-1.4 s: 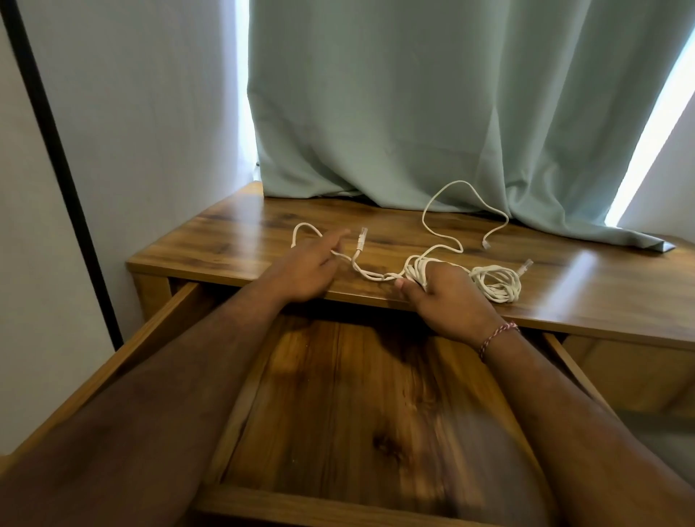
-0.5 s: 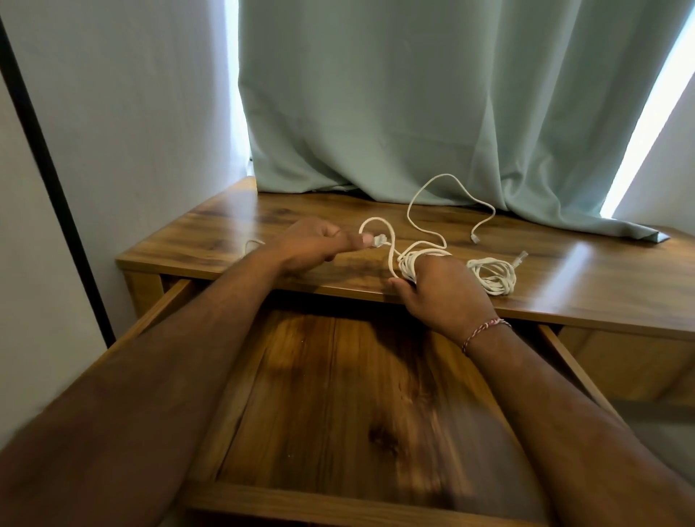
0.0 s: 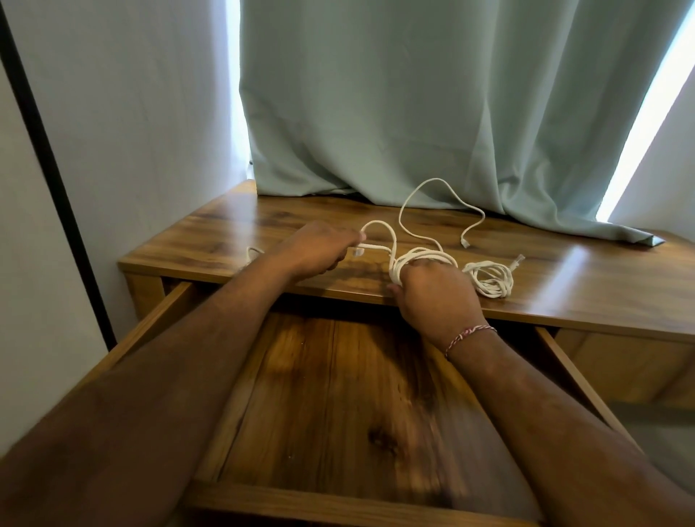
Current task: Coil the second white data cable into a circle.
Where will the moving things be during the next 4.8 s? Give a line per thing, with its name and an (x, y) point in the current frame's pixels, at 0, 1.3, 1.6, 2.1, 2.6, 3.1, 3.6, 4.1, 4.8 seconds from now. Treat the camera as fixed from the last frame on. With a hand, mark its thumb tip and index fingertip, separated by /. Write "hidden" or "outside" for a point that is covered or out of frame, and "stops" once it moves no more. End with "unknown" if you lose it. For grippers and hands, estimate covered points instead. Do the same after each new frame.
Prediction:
white data cable (second): (413, 259) (400, 266) (400, 267) (404, 265) (407, 283) (400, 293) (410, 299) (420, 294) (391, 285)
white data cable (third): (417, 230) (401, 227) (397, 232) (415, 223) stops
left hand: (367, 233)/(348, 263) (328, 252)/(332, 245) (321, 245)/(328, 236) (388, 276)/(416, 248) (378, 256)/(380, 253) (360, 262)/(362, 265) (408, 282)/(426, 267) (414, 270)/(416, 275) (394, 240)/(407, 266)
right hand: (389, 278)/(404, 276) (380, 262)/(385, 286) (379, 264)/(384, 290) (389, 258)/(391, 290) (390, 279)/(404, 306) (386, 289)/(412, 312) (410, 293)/(435, 311) (408, 282)/(418, 300) (401, 249)/(395, 271)

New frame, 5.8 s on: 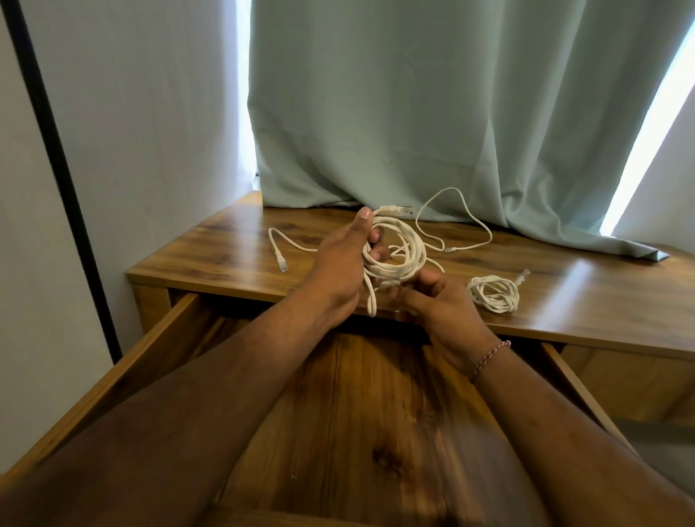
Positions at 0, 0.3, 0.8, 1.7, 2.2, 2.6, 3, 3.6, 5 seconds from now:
white data cable (second): (393, 252) (397, 253) (397, 259) (377, 264) (377, 243) (385, 268) (404, 288) (409, 286) (388, 275)
left hand: (364, 209)/(378, 244) (372, 212)/(383, 250) (374, 217)/(382, 253) (364, 223)/(372, 253) (348, 214)/(358, 248) (363, 239)/(366, 270) (388, 257)/(389, 284) (399, 255)/(398, 283) (389, 252)/(390, 256)
right hand: (391, 294)/(386, 279) (391, 279)/(384, 262) (395, 280)/(395, 253) (393, 265)/(387, 253) (454, 230)/(441, 231) (459, 246)/(462, 238) (444, 264)/(448, 261) (430, 275)/(420, 264) (410, 263)/(403, 262)

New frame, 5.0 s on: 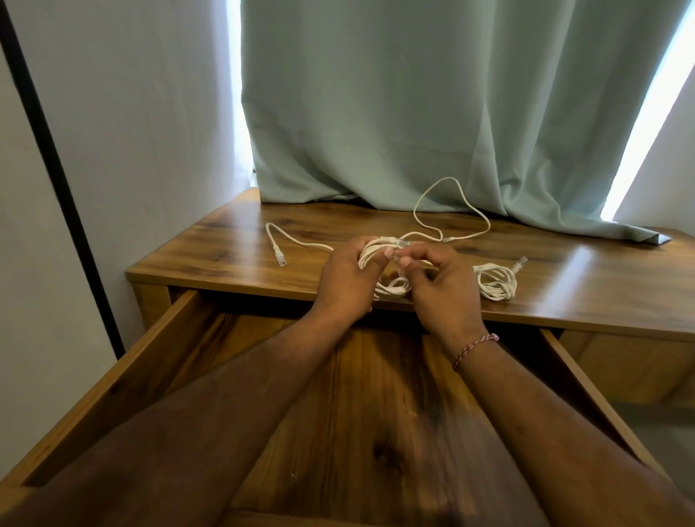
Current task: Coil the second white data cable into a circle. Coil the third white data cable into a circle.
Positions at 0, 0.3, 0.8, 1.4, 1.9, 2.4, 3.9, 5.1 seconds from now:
white data cable (second): (386, 266) (383, 273) (387, 266) (402, 275) (420, 285) (438, 277) (479, 276) (479, 276)
white data cable (third): (410, 234) (410, 234) (410, 234) (410, 234) (410, 234) (410, 234) (396, 237) (385, 239)
left hand: (386, 244)/(387, 247) (375, 248)/(378, 256) (374, 246)/(377, 248) (384, 254)/(386, 265) (412, 265)/(414, 267) (410, 277)/(388, 244) (296, 267)/(293, 263) (349, 250)/(341, 254)
right hand: (407, 254)/(400, 253) (397, 274)/(403, 263) (389, 280)/(383, 255) (429, 250)/(423, 252) (444, 266)/(447, 253) (430, 297)/(442, 277) (342, 281)/(343, 260) (361, 280)/(363, 294)

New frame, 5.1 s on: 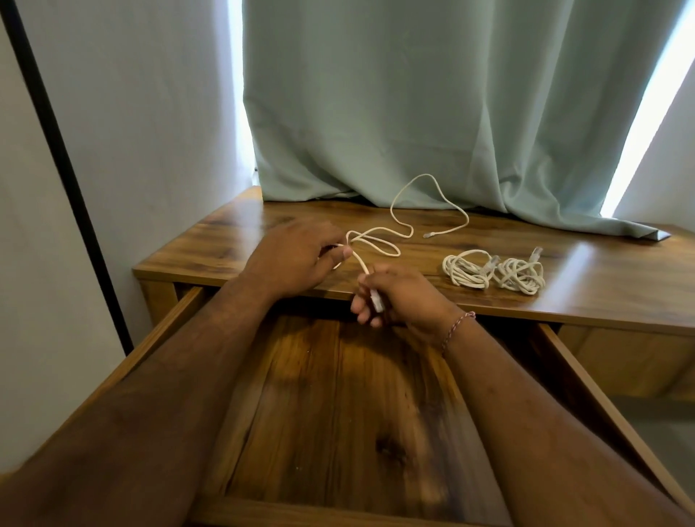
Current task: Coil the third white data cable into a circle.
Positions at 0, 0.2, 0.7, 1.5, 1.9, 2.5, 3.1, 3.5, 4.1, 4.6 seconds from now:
white data cable (third): (382, 234) (384, 233) (352, 231) (325, 212) (326, 247) (343, 233) (356, 246) (370, 257) (375, 233) (402, 249)
left hand: (349, 246)/(340, 250) (351, 250)/(335, 265) (391, 277)/(373, 281) (359, 234)/(346, 235) (363, 264)/(358, 270) (392, 275)/(387, 268) (361, 272)/(339, 262) (360, 241)/(366, 249) (334, 234)/(329, 241) (393, 276)/(387, 277)
right hand: (361, 275)/(363, 289) (361, 256)/(371, 279) (448, 226)/(425, 213) (367, 249)/(358, 282) (418, 217)/(406, 231) (402, 236)/(402, 255) (365, 272)/(370, 302) (376, 264)/(394, 293) (413, 220)/(419, 244) (436, 219)/(423, 227)

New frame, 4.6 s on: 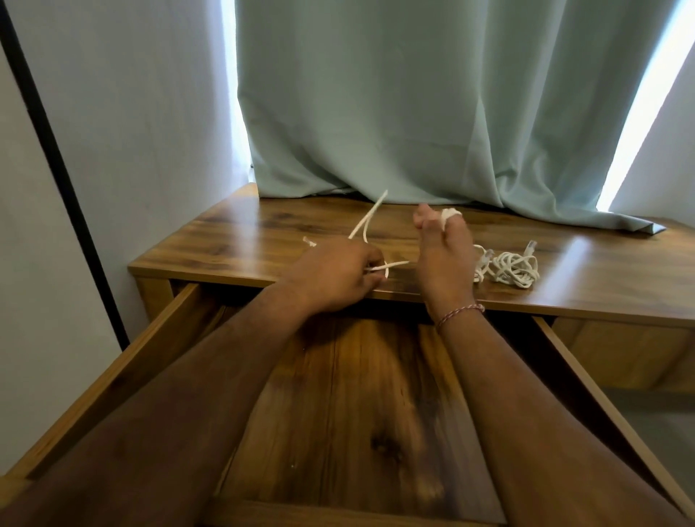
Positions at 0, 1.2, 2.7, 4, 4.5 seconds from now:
white data cable (third): (396, 243) (349, 254) (398, 233) (372, 246) (411, 251)
left hand: (387, 271)/(382, 272) (352, 254)/(342, 244) (376, 258)/(370, 259) (359, 243)/(361, 243) (383, 261)/(380, 259)
right hand: (430, 213)/(417, 222) (356, 257)/(363, 282) (388, 234)/(394, 249) (392, 218)/(383, 236) (438, 226)/(419, 217)

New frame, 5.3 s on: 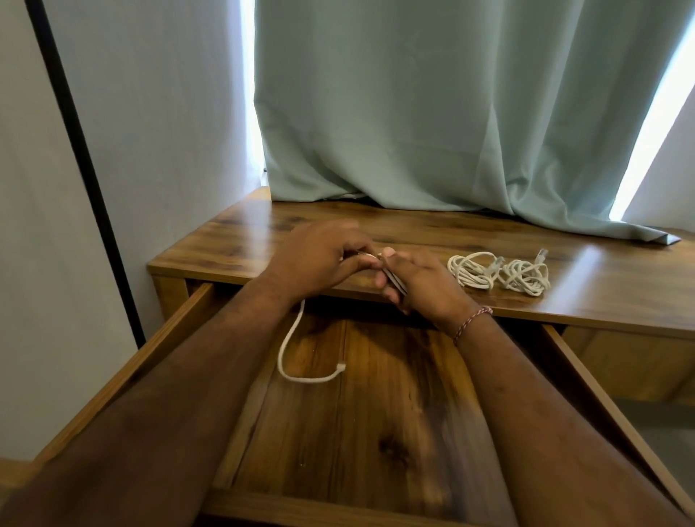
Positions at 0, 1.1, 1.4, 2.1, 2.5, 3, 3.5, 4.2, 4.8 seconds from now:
white data cable (third): (387, 277) (441, 235) (432, 247) (383, 260) (391, 253) (391, 259) (389, 266) (383, 273) (388, 277)
left hand: (380, 257)/(377, 254) (391, 306)/(396, 315) (382, 301)/(373, 325) (381, 283)/(367, 307) (371, 246)/(382, 268) (384, 228)/(402, 245) (385, 227)/(393, 263) (379, 235)/(387, 259) (371, 234)/(384, 260)
right hand: (386, 247)/(379, 284) (442, 229)/(428, 227) (455, 226)/(444, 223) (382, 249)/(377, 270) (397, 229)/(386, 260) (397, 229)/(389, 273) (382, 247)/(386, 279) (381, 239)/(393, 281) (391, 238)/(394, 277)

